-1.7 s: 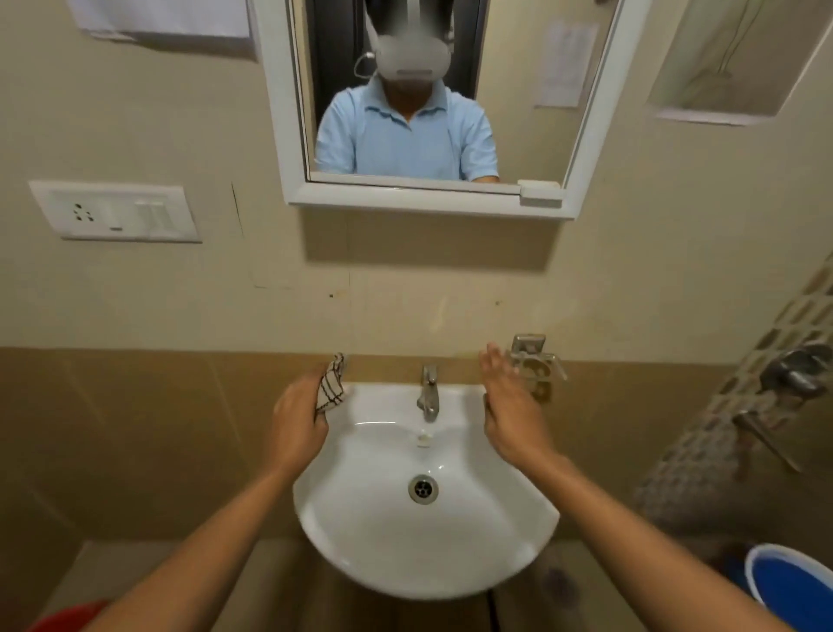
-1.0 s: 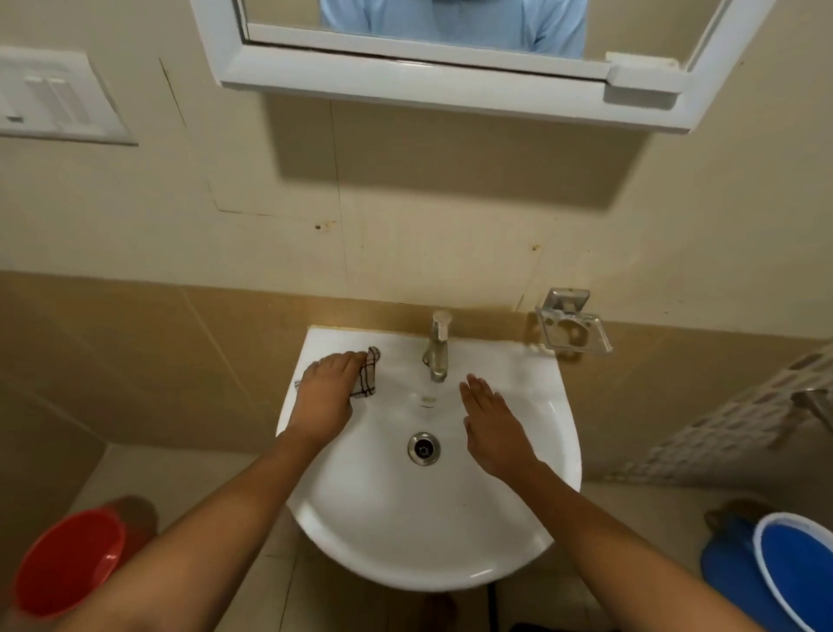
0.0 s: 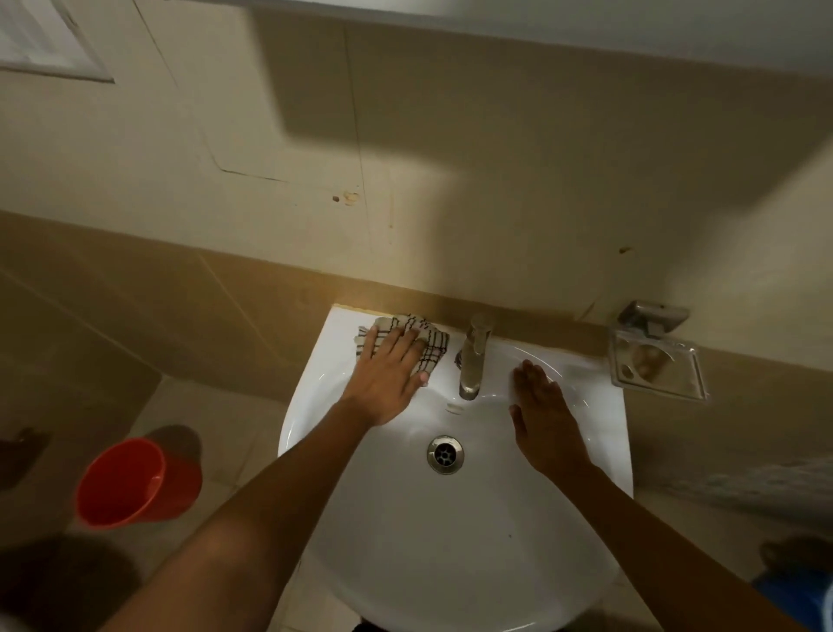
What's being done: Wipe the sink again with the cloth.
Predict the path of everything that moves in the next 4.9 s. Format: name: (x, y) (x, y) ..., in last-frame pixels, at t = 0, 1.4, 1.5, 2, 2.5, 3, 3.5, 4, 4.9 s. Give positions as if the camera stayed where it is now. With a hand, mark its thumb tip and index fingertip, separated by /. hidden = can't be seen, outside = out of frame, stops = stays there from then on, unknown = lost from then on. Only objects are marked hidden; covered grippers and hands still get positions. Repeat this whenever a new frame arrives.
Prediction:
cream and black checked cloth: (404, 343) (454, 400) (483, 401) (534, 391) (574, 403) (604, 493) (487, 590) (400, 576) (381, 589)
left hand: (424, 369)/(419, 340) (484, 440)/(472, 392) (507, 445)/(493, 402) (574, 424)/(553, 377) (628, 422)/(619, 384) (637, 538)/(639, 480) outside/(520, 586) (448, 613)/(426, 586) outside/(402, 601)
right hand: (518, 407)/(521, 374) (600, 438)/(597, 388) (608, 443)/(601, 389) (616, 432)/(616, 391) (628, 453)/(623, 418) (653, 488)/(647, 454) (591, 575)/(590, 531) (560, 610)/(560, 581) (532, 609)/(526, 577)

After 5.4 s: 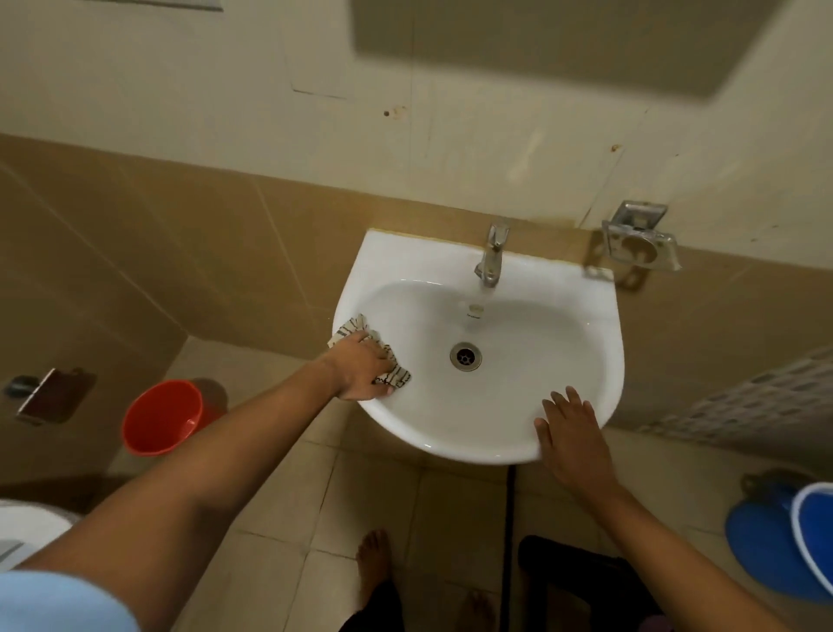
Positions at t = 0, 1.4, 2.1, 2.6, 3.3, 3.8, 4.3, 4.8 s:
cream and black checked cloth: (370, 353) (489, 399) (484, 350) (481, 318) (489, 335) (481, 364) (402, 322) (474, 372)
left hand: (393, 386)/(389, 365) (526, 415)/(504, 397) unknown
right hand: (544, 418)/(549, 416) (588, 400)/(582, 381) stops

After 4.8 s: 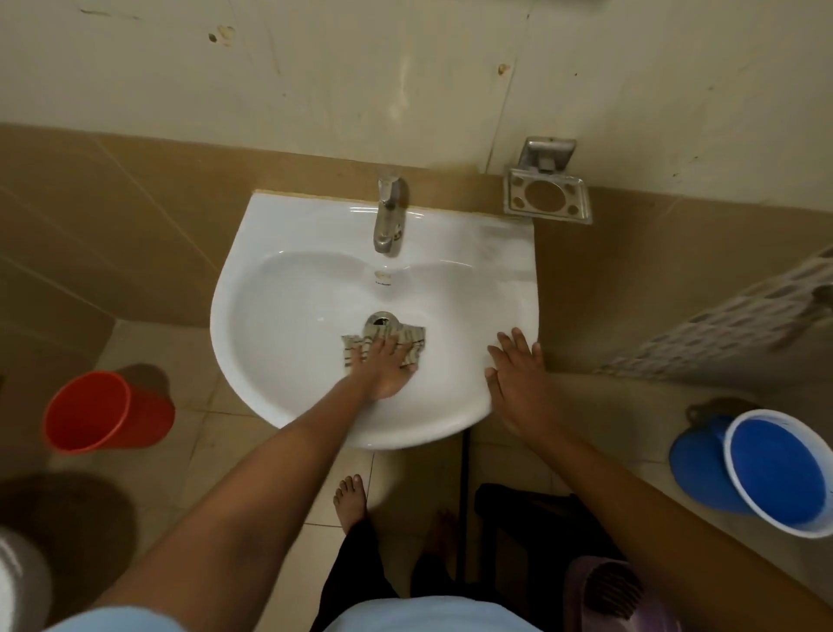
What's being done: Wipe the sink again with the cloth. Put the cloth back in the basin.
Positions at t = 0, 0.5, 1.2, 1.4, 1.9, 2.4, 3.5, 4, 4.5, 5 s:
cream and black checked cloth: (387, 345) (412, 400) (317, 418) (329, 420) (297, 449) (392, 496) outside outside outside (645, 628)
left hand: (415, 361)/(407, 339) (423, 417)/(424, 391) (339, 453)/(351, 432) (326, 408)/(339, 411) (266, 392)/(312, 399) (374, 467)/(399, 457) outside/(732, 621) outside outside (626, 629)/(632, 613)
right hand: (491, 365)/(490, 347) (493, 364)/(491, 343) (457, 404)/(463, 379) (400, 416)/(410, 385) (318, 439)/(325, 445) (407, 470)/(421, 466) outside outside outside outside

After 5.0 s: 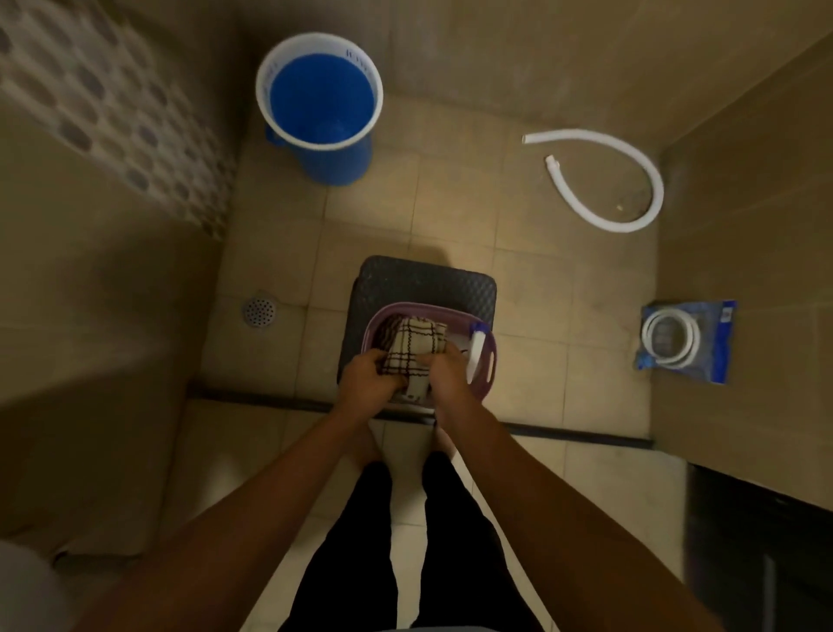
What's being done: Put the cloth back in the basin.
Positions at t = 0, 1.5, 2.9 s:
cream and black checked cloth: (413, 352) (399, 338) (393, 348)
left hand: (407, 384)/(400, 363) (394, 372)/(401, 357) (378, 400)/(363, 352)
right hand: (421, 358)/(427, 346) (404, 342)/(398, 337) (389, 384)/(408, 347)

